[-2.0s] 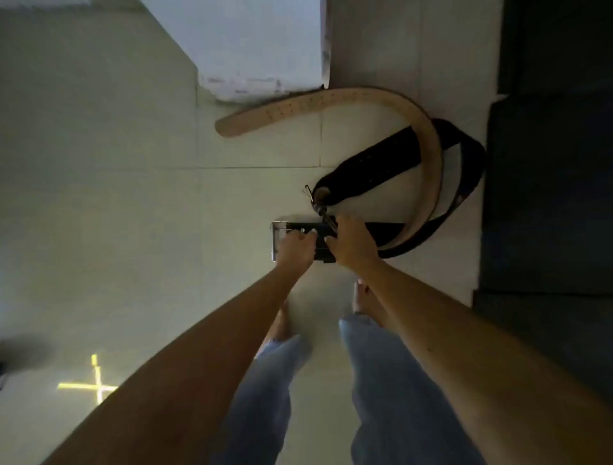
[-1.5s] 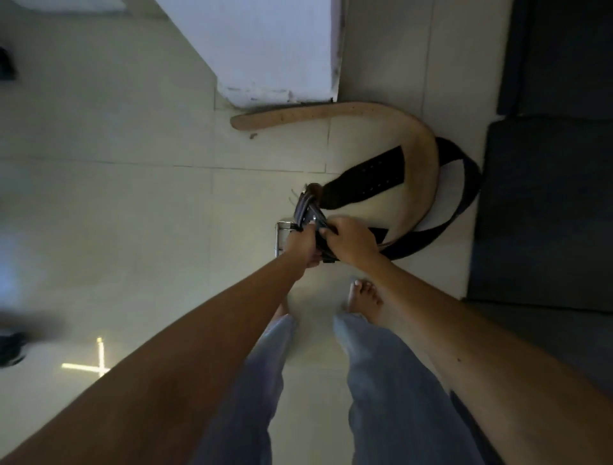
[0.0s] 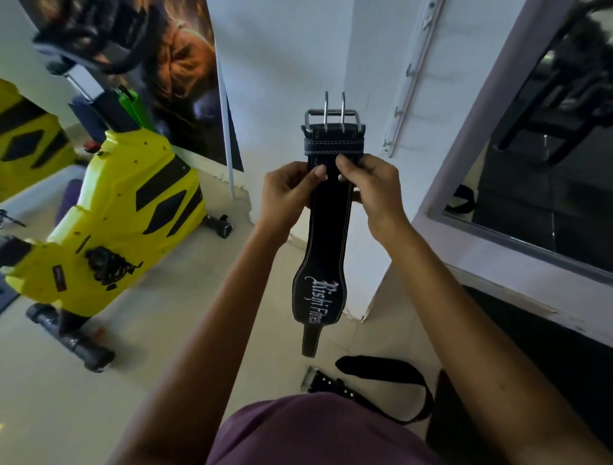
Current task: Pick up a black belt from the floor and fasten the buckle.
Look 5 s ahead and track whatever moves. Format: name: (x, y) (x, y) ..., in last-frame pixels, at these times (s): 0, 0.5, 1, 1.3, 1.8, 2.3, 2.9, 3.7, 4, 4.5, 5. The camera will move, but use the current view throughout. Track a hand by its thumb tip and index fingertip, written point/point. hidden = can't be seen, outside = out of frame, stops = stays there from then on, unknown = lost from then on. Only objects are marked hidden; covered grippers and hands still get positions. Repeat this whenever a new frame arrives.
black Rishi Fitness belt with tan lining: (324, 259) (313, 258) (315, 251) (324, 264) (325, 279) (327, 295) (347, 239) outside outside (430, 26) (421, 53)
left hand: (320, 168)/(322, 181) (315, 171)/(316, 182) (313, 266)/(317, 253) (315, 262)/(314, 254) (323, 250)/(325, 236) (330, 247)/(326, 228) (355, 118)/(342, 65) unknown
right hand: (339, 158)/(335, 166) (317, 244)/(318, 244) (324, 171)/(324, 177) (330, 189)/(327, 189) (339, 205)/(337, 202) (341, 225)/(360, 206) (365, 116)/(402, 87) outside outside outside (377, 205)/(377, 206)

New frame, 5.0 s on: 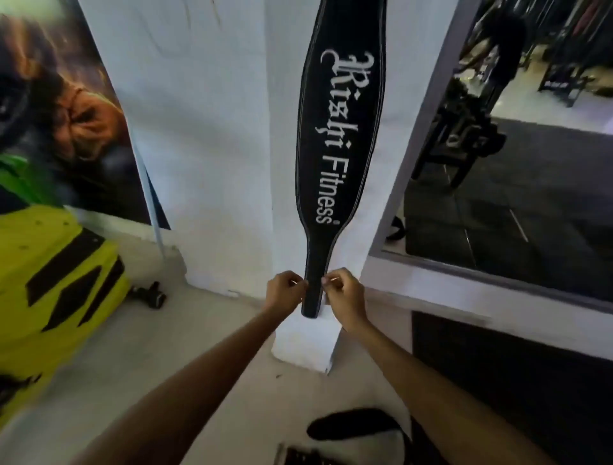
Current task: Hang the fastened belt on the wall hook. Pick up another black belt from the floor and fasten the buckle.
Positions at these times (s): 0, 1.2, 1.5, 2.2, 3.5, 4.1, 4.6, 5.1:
black Rishi Fitness belt with tan lining: (339, 125) hidden hidden (328, 171) stops
black USI belt with red logo: (383, 422) (400, 462) (392, 454) (281, 455) outside (220, 454) (240, 411) (237, 460)
left hand: (304, 285)/(304, 293) outside outside (275, 394)/(273, 417) (250, 310)/(244, 315) (233, 304)/(229, 308) (243, 391)/(248, 367) (231, 294)/(228, 289)
right hand: (324, 280)/(325, 282) outside outside/(303, 464) (290, 398)/(290, 412) (266, 281)/(270, 275) (253, 350)/(254, 328) (263, 318)/(269, 303) (260, 355)/(268, 335)

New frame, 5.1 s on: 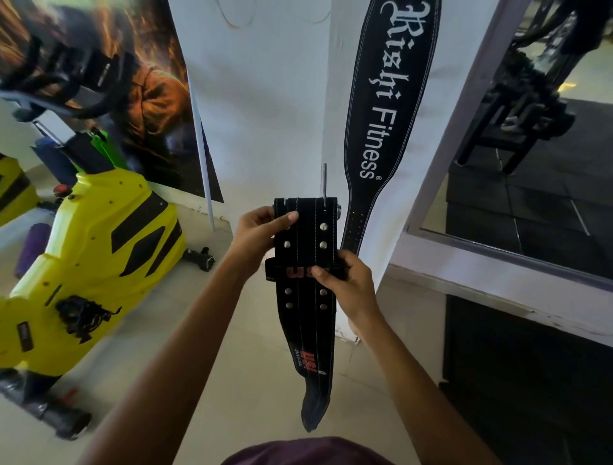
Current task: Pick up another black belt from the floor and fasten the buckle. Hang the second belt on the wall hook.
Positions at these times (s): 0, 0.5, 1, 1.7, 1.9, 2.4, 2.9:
black USI belt with red logo: (306, 312) (325, 320) (326, 313) (380, 69) outside outside outside
left hand: (295, 218)/(290, 219) (317, 298)/(317, 284) (314, 217)/(320, 230) outside outside outside outside
right hand: (315, 269)/(322, 255) (331, 275)/(338, 263) (346, 220)/(338, 228) outside outside outside outside

